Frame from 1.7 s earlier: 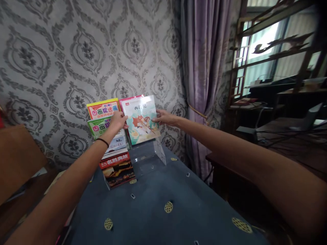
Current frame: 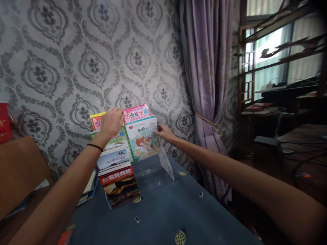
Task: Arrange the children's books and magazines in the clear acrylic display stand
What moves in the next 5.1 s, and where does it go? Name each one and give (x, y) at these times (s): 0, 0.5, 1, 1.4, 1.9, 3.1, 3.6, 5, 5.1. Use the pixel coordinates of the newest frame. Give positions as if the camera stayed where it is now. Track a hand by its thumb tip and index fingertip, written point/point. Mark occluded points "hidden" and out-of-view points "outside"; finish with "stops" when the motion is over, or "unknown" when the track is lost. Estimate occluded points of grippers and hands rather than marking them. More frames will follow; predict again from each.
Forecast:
left hand: (124, 115)/(124, 116) (129, 128)/(129, 126) unknown
right hand: (154, 133)/(153, 128) (152, 134)/(151, 132) (152, 134)/(151, 130) (153, 134)/(152, 130) (154, 132)/(154, 127) (143, 148)/(138, 142) (142, 142)/(137, 136) stops

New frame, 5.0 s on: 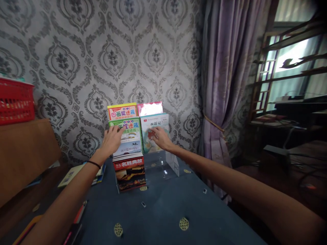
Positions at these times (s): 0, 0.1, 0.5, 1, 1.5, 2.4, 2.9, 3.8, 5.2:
left hand: (119, 135)/(125, 128) (119, 135)/(125, 128) (118, 136)/(125, 128) (120, 136)/(124, 129) (120, 137)/(123, 131) (126, 107)/(124, 107) (129, 103)/(127, 100) (125, 108)/(126, 108) unknown
right hand: (154, 136)/(148, 130) (154, 136)/(149, 130) (154, 137)/(150, 133) (157, 138)/(152, 135) (158, 142)/(152, 139) (142, 106)/(145, 106) (144, 105)/(147, 106) (152, 105)/(154, 104) (148, 107)/(150, 105)

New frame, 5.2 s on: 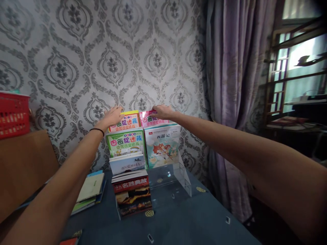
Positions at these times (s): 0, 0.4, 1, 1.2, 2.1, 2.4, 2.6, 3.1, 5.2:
cream and green Three Kingdoms (三国演义) book: (90, 187) (90, 187) (90, 187) (90, 187) (90, 187) (75, 193) (77, 194) (49, 205) outside
right hand: (150, 115)/(152, 112) (149, 115)/(152, 112) (156, 108)/(155, 107) (145, 201)/(152, 210) outside outside outside outside outside

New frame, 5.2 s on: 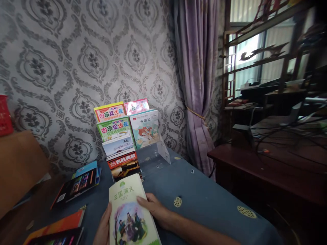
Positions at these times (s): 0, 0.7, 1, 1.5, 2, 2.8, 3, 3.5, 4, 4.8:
cream and green Three Kingdoms (三国演义) book: (131, 217) (133, 220) (141, 217) (157, 206) (156, 209) (153, 211) (153, 212) (155, 212) (155, 211) (158, 209)
blue notice booklet bundled with a black-backed book: (78, 186) (78, 186) (78, 186) (78, 186) (78, 186) (78, 186) (78, 186) (71, 188) (82, 203) outside
left hand: (119, 204)/(127, 194) (116, 203)/(124, 197) (121, 204)/(121, 194) (141, 204)/(142, 193) (140, 206)/(145, 203) (107, 189)/(107, 191) (86, 182)/(90, 184) (83, 183)/(84, 183) (73, 215)/(76, 211) outside
right hand: (137, 197)/(132, 201) (137, 201)/(133, 202) (142, 192)/(139, 196) (158, 180)/(156, 184) (157, 183)/(158, 186) (155, 186)/(154, 189) (154, 189)/(154, 192) (157, 191)/(161, 195) stops

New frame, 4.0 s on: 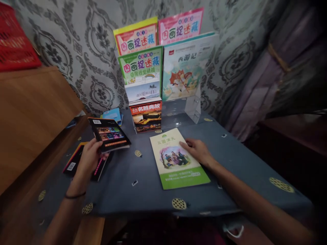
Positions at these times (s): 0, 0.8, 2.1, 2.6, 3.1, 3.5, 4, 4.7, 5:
cream and green Three Kingdoms (三国演义) book: (176, 157) (177, 156) (187, 163) (168, 172) (162, 167) (163, 167) (168, 166) (169, 164) (175, 166)
blue notice booklet bundled with a black-backed book: (109, 134) (166, 188) (165, 158) (142, 165) (122, 150) (117, 133) (125, 140) stops
left hand: (105, 142)/(107, 139) (142, 179)/(140, 170) (158, 176)/(161, 164) (131, 156)/(127, 145) (114, 140)/(115, 136) (107, 129)/(107, 126) (119, 135)/(117, 135) (146, 135)/(153, 136) (155, 142)/(157, 145)
right hand: (179, 143)/(183, 148) (180, 144)/(181, 148) (178, 146)/(179, 147) (157, 157)/(158, 149) (162, 156)/(162, 148) (162, 156)/(163, 148) (170, 154)/(168, 147) (178, 143)/(171, 141) (182, 148)/(177, 148)

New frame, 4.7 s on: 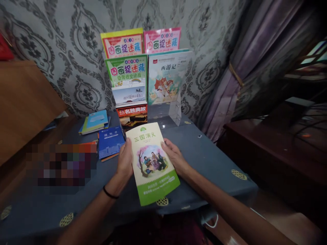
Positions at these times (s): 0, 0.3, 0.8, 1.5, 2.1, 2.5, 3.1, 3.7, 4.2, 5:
cream and green Three Kingdoms (三国演义) book: (152, 162) (158, 164) (160, 171) (163, 160) (175, 149) (181, 112) (158, 30) (129, 52) (132, 61) (132, 58)
left hand: (131, 135)/(138, 137) (140, 142)/(142, 146) (144, 153)/(143, 151) (147, 142)/(146, 138) (164, 125)/(161, 124) (170, 93)/(164, 93) (135, 9)/(140, 0) (113, 30)/(110, 25) (119, 48)/(116, 43) (115, 47)/(113, 43)
right hand: (160, 143)/(155, 141) (163, 147)/(160, 147) (145, 158)/(140, 148) (177, 150)/(168, 148) (188, 139)/(177, 137) (194, 103)/(186, 108) (177, 29)/(176, 32) (147, 51)/(149, 53) (148, 64)/(149, 67) (149, 60)/(150, 61)

